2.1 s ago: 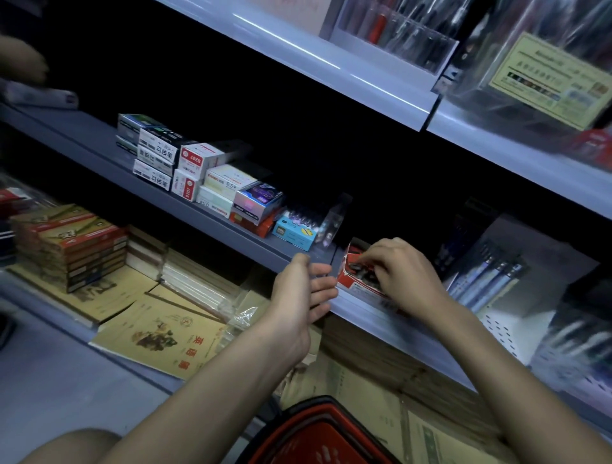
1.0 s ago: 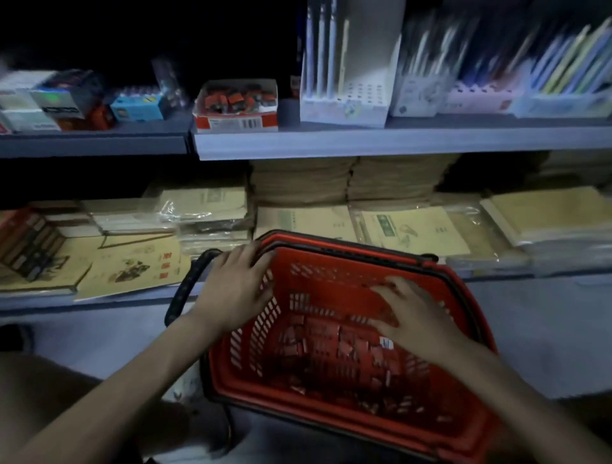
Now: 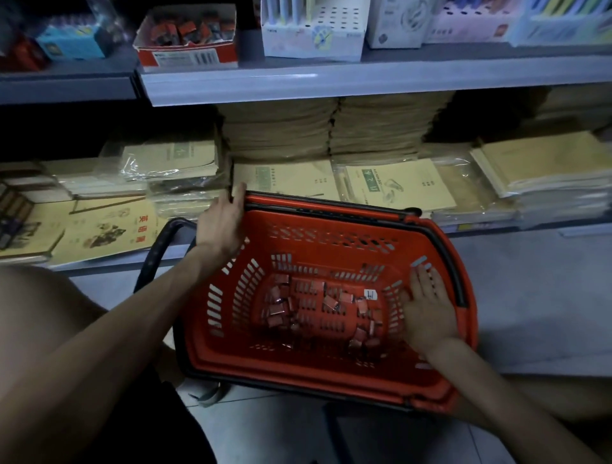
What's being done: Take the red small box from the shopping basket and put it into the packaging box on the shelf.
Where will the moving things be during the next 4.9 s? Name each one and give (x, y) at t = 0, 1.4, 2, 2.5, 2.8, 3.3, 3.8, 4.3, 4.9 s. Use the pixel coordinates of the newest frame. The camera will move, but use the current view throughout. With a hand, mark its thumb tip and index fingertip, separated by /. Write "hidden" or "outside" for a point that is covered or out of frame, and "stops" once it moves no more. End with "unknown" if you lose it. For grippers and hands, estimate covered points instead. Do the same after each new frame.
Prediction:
red shopping basket: (323, 301) (318, 279) (329, 282) (328, 288) (324, 285) (327, 284) (305, 305) (298, 306) (267, 280)
handful of small red boxes: hidden hidden hidden (307, 331) (310, 319) (352, 278) (348, 286) (332, 248) (305, 219)
left hand: (237, 234)/(239, 183) (236, 235)/(224, 194) (240, 235)/(226, 193) (243, 236)/(228, 192) (242, 236)/(225, 190) (229, 234)/(218, 173) (221, 243)/(212, 186) (223, 238)/(202, 203) (203, 192)/(185, 188)
right hand: (398, 317)/(400, 276) (292, 324)/(276, 300) (294, 322)/(296, 311) (293, 330)/(302, 322) (294, 313)/(303, 316) (334, 272)/(339, 280) (328, 282)/(337, 288) (308, 240)/(316, 252) (279, 206)/(286, 217)

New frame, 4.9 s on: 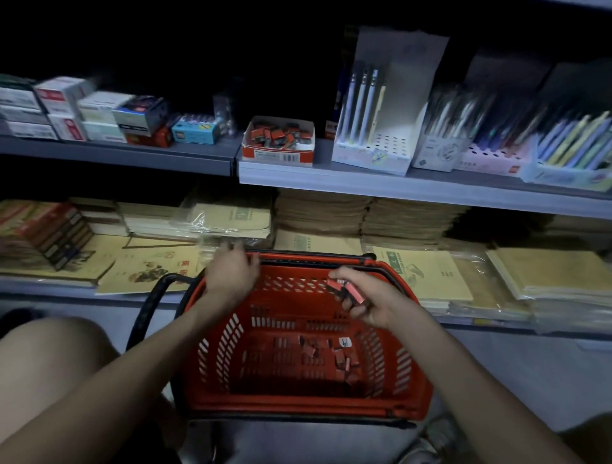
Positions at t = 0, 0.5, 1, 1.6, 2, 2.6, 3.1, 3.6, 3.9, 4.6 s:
red shopping basket: (301, 342) (277, 266) stops
handful of small red boxes: (347, 292) (269, 204) (229, 185) (231, 178) (249, 178) (246, 192) (250, 187) (240, 187) (232, 187) (234, 188)
small red box: hidden hidden hidden hidden (250, 137) (296, 133) hidden hidden hidden hidden
left hand: (260, 253)/(243, 247) (263, 190)/(295, 205) (227, 166)/(239, 167) (223, 160)/(238, 162) (237, 140)/(257, 152) (224, 167)/(255, 168) (232, 167)/(262, 166) (231, 169)/(244, 173) (225, 174)/(238, 178) (226, 136)/(246, 160)
right hand: (327, 277)/(331, 287) (258, 205)/(265, 195) (225, 168)/(221, 181) (302, 118)/(302, 116) (244, 126)/(252, 139) (303, 134)/(304, 135) (233, 157)/(238, 153) (264, 137)/(258, 126) (264, 144)/(257, 136) (245, 158)/(245, 155)

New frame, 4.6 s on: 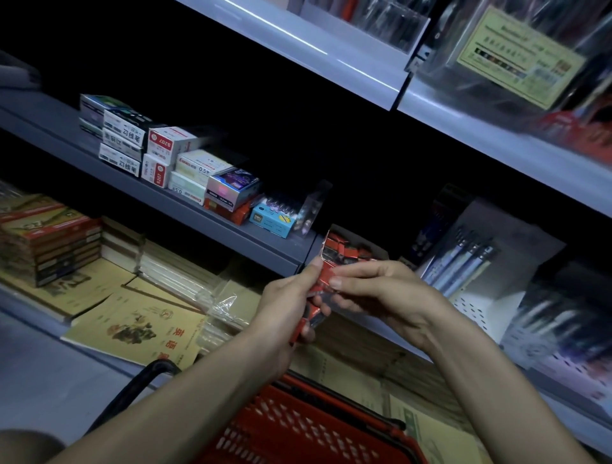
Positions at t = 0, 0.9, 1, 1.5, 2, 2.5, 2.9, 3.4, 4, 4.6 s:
small red box: (325, 277) (336, 273) (341, 274) (358, 268) hidden hidden hidden hidden hidden hidden
small red box: hidden hidden hidden hidden (316, 310) (372, 258) (371, 266) hidden hidden hidden
left hand: (322, 256)/(332, 288) (334, 273)/(333, 279) (326, 271)/(336, 285) (303, 285)/(325, 291) (311, 273)/(339, 301) (321, 306)/(342, 306) (307, 299)/(320, 293) (322, 263)/(332, 277) (298, 268)/(313, 279) (307, 295)/(321, 283)
right hand: (331, 286)/(328, 277) (340, 277)/(338, 273) (351, 273)/(348, 270) (356, 273)/(355, 266) (312, 326)/(305, 304) (383, 265)/(379, 256) (381, 267)/(366, 261) (330, 328)/(328, 316) (373, 250)/(376, 246) (322, 295)/(318, 293)

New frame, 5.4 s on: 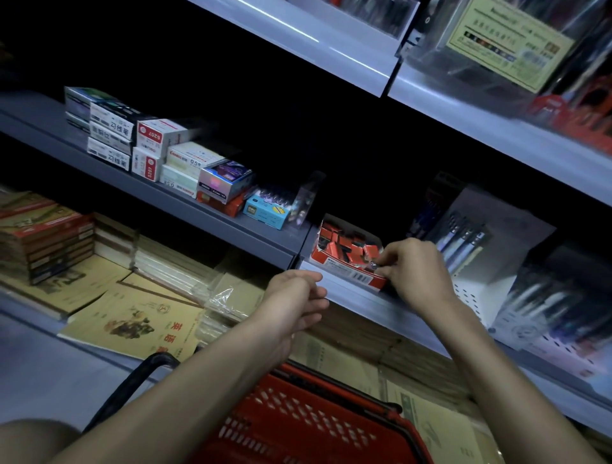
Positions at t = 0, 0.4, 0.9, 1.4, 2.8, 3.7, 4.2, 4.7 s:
red shopping basket: (308, 423) (308, 423) (308, 423) (308, 423) outside outside outside outside
left hand: (309, 286)/(320, 274) (317, 294)/(327, 294) (322, 418)/(329, 402) outside/(229, 426) outside/(276, 433) outside/(285, 428) outside/(285, 433) outside/(292, 424)
right hand: (379, 269)/(377, 263) (391, 293)/(382, 283) (381, 461)/(378, 441) outside outside outside unknown

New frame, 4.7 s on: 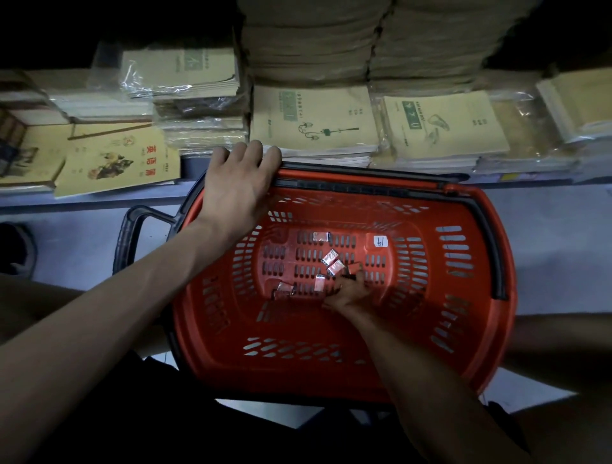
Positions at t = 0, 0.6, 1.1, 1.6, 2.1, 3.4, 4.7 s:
red shopping basket: (339, 282) (342, 288) (331, 236) (194, 96) stops
handful of small red boxes: hidden (333, 298) (351, 242) (320, 143) (191, 37) outside outside
left hand: (266, 199)/(265, 159) (269, 195)/(273, 157) (254, 188)/(261, 135) (267, 127)/(283, 142) (206, 36)/outside outside outside
right hand: (323, 304)/(331, 295) (322, 317)/(337, 318) (343, 225)/(335, 238) (312, 116)/(302, 132) (159, 26)/(149, 35) outside outside

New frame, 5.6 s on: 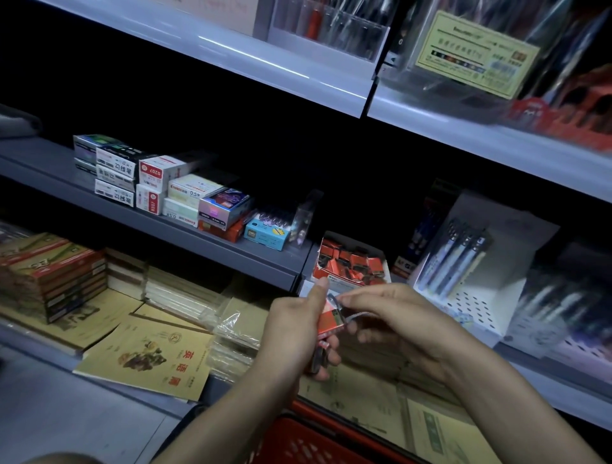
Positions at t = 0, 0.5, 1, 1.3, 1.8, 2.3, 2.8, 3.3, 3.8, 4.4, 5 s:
handful of small red boxes: (322, 340) (308, 337) (314, 333) (309, 334) (306, 326) (302, 321) hidden hidden hidden hidden hidden
small red box: (330, 314) (375, 244) (367, 261) hidden hidden hidden hidden hidden hidden hidden hidden
small red box: hidden hidden (324, 289) (331, 287) (347, 269) hidden hidden hidden hidden hidden hidden
small red box: hidden hidden hidden hidden hidden hidden (313, 315) (374, 273) hidden hidden hidden
small red box: hidden hidden hidden hidden hidden hidden (308, 293) (308, 288) (318, 284) (343, 268) hidden
left hand: (328, 273)/(345, 326) (303, 300)/(328, 310) (338, 285)/(337, 287) (337, 283)/(339, 294) (307, 325)/(321, 299) (303, 308)/(298, 281) (309, 300)/(303, 276) (312, 281)/(302, 272) (312, 275)/(316, 270) (304, 281)/(311, 277) (358, 413)/(348, 350)
right hand: (339, 301)/(334, 309) (388, 242)/(388, 236) (370, 262)/(365, 270) (341, 291)/(338, 288) (356, 276)/(342, 274) (309, 321)/(305, 311) (323, 316)/(329, 305) (383, 284)/(374, 279) (322, 285)/(320, 283) (348, 271)/(350, 279) (386, 424)/(404, 347)

